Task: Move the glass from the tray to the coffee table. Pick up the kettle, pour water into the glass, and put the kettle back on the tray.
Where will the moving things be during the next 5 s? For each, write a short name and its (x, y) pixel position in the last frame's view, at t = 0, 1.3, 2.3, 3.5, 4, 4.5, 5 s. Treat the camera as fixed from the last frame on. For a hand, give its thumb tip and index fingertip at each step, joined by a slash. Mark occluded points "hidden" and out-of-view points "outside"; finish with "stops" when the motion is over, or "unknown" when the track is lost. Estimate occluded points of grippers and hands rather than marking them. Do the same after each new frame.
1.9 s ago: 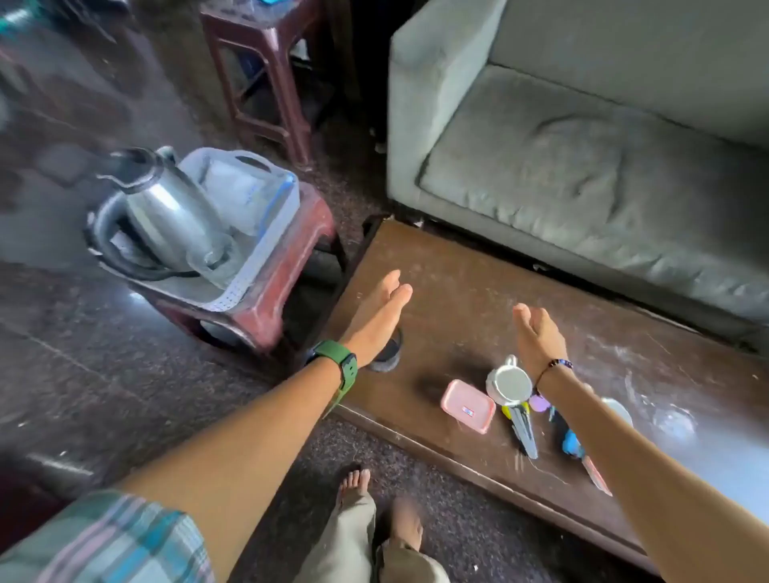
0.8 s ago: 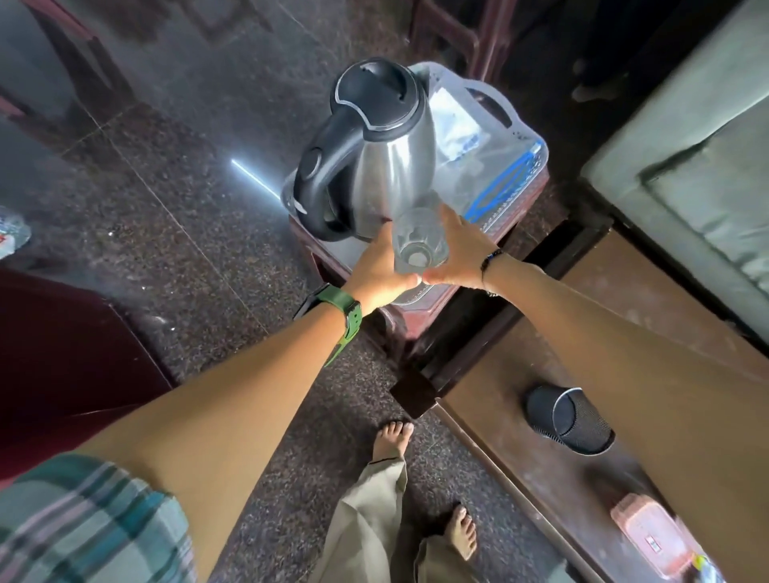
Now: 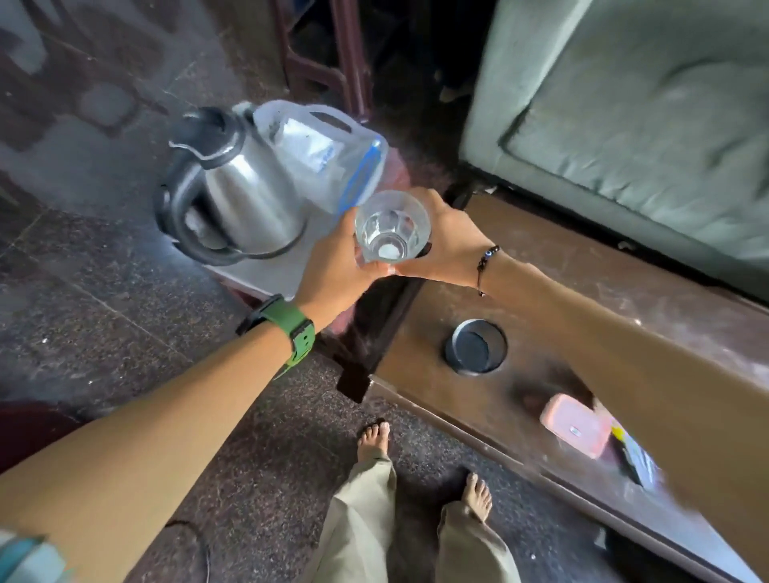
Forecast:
clear drinking glass: (392, 228) (572, 345) hidden (565, 354) stops
steel electric kettle: (234, 190) (234, 190) (257, 178) (416, 184) (636, 416) (634, 440) (642, 432)
left hand: (396, 268)/(373, 212) (562, 365)/(548, 301) (158, 225)/(155, 208) (558, 255)/(510, 209) outside outside/(765, 448) unknown
right hand: (378, 269)/(400, 198) (554, 371)/(577, 311) (179, 197)/(185, 217) (504, 236)/(486, 208) outside outside outside/(767, 432)

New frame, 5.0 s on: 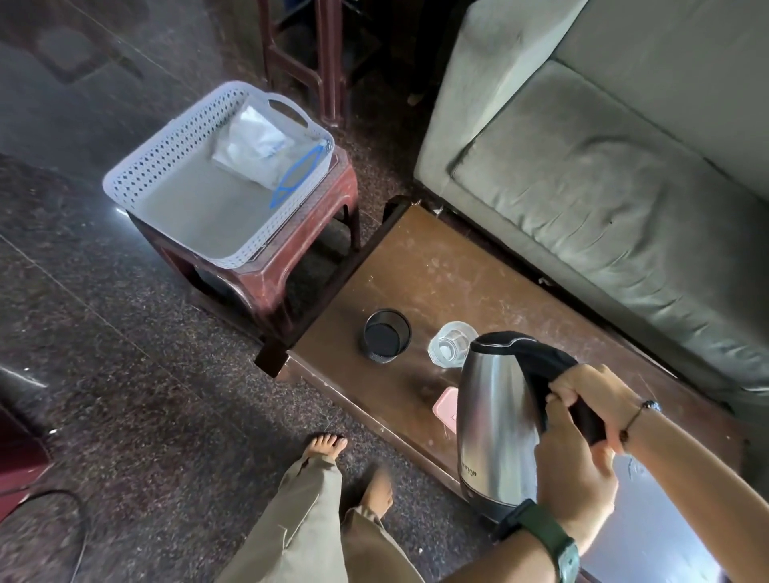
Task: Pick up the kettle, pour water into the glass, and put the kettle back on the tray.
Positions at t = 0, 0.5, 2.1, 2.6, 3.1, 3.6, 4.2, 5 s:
steel electric kettle: (505, 421) (510, 403) (498, 402) (499, 401) (501, 398) (498, 405) (484, 412) (478, 333)
right hand: (568, 406)/(563, 404) (572, 375)/(576, 369) unknown

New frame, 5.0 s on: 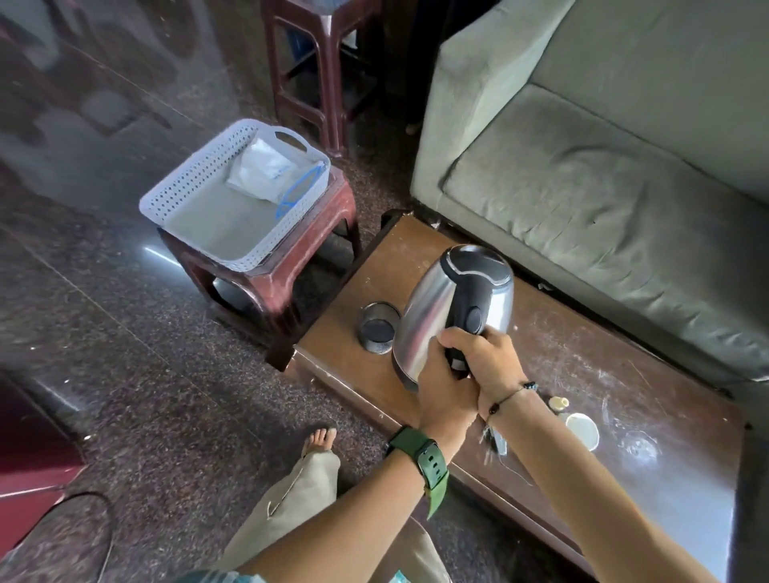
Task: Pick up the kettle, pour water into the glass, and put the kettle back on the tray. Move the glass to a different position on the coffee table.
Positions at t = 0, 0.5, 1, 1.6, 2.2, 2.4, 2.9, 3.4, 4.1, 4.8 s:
clear drinking glass: (439, 330) (439, 330) (439, 330) (439, 330) (439, 330) (439, 330) (439, 330) (439, 330) (450, 328) (567, 353)
steel electric kettle: (454, 310) (381, 228) (236, 140) (219, 173) (210, 167) (203, 181) stops
left hand: (471, 361)/(469, 340) (337, 257)/(341, 240) (145, 145)/(158, 132) (126, 153)/(142, 145) (115, 168)/(128, 134) (145, 139)/(160, 103) (383, 267)/(411, 235) (440, 332)/(445, 291) (437, 346)/(448, 312) (548, 371)/(561, 336)
right hand: (440, 339)/(443, 338) (306, 235)/(306, 235) (109, 124)/(123, 119) (117, 164)/(141, 164) (145, 156)/(174, 166) (199, 146)/(227, 158) (435, 246)/(455, 250) (443, 348)/(480, 327) (443, 338)/(463, 320) (551, 366)/(582, 346)

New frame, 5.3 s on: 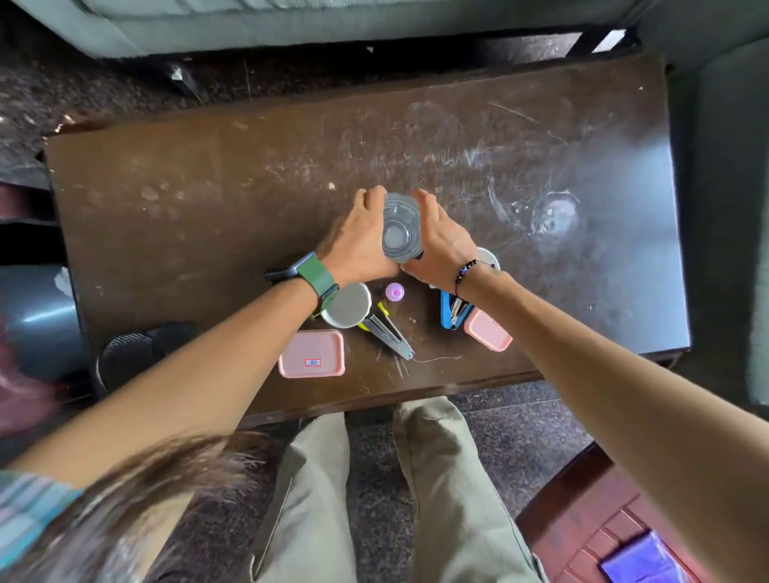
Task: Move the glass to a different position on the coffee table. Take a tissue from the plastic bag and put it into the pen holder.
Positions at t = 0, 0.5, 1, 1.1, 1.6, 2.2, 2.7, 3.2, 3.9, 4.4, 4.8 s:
clear drinking glass: (400, 228) (382, 240) stops
left hand: (397, 269)/(384, 213) (381, 253)/(335, 156) outside outside outside outside outside outside outside outside unknown
right hand: (400, 250)/(413, 191) (382, 265)/(383, 168) outside outside outside outside outside outside outside outside outside

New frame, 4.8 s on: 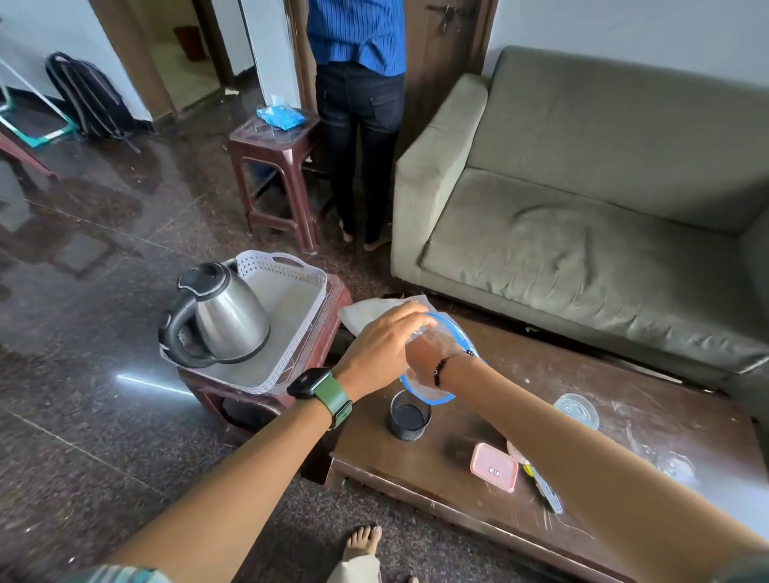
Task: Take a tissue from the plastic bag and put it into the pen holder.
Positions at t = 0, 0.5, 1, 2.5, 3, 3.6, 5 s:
clear plastic bag with blue zip: (415, 343) (426, 340) (441, 343) (437, 326) (448, 348) (426, 332) (465, 342)
white folded tissue: (370, 315) hidden hidden (454, 298) (448, 311) (448, 292) (442, 308)
left hand: (392, 335)/(429, 319) (381, 318)/(411, 312) (392, 321)/(415, 319) (436, 279)/(435, 289) (453, 303)/(437, 305) (439, 282)/(410, 290) (443, 302)/(422, 309)
right hand: (447, 349)/(430, 340) (399, 360)/(387, 358) (416, 341)/(410, 336) (481, 290)/(465, 272) (463, 264)/(461, 264) (461, 269)/(474, 276) (443, 283)/(456, 282)

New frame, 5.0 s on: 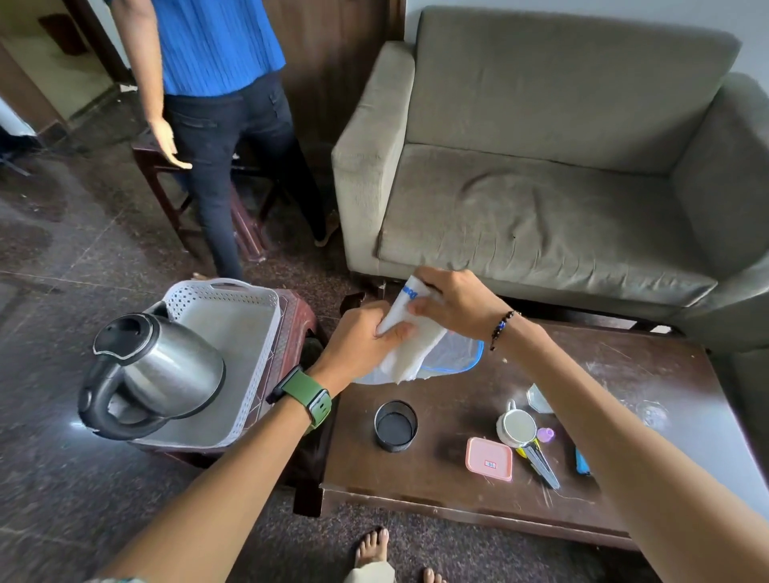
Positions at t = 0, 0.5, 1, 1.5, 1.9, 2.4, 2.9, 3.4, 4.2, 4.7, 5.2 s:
clear plastic bag with blue zip: (442, 358) (379, 333) (382, 339) (389, 371) stops
white folded tissue: (411, 331) (439, 320) (432, 378) (399, 418) (387, 419) (395, 417) (395, 418) (455, 399) (644, 347) (622, 365) (612, 369)
black mesh pen holder: (395, 426) (395, 426) (395, 426) (395, 426) (395, 426) (395, 427) (393, 428) (450, 408) (632, 361) (614, 376) (604, 381)
left hand: (411, 323)/(389, 333) (338, 329)/(353, 324) (359, 369)/(355, 348) (344, 408)/(348, 392) (358, 415)/(363, 397) (381, 427)/(376, 397) (394, 450)/(382, 408) (457, 433)/(447, 385) (633, 373)/(626, 325) (615, 386)/(607, 347) (606, 389)/(598, 352)
right hand: (408, 303)/(422, 300) (465, 315)/(461, 310) (449, 375)/(452, 376) (420, 402)/(412, 397) (407, 421)/(398, 414) (396, 428)/(402, 386) (402, 455)/(407, 404) (454, 435)/(468, 384) (636, 380)/(654, 336) (617, 392)/(628, 359) (609, 396)/(614, 364)

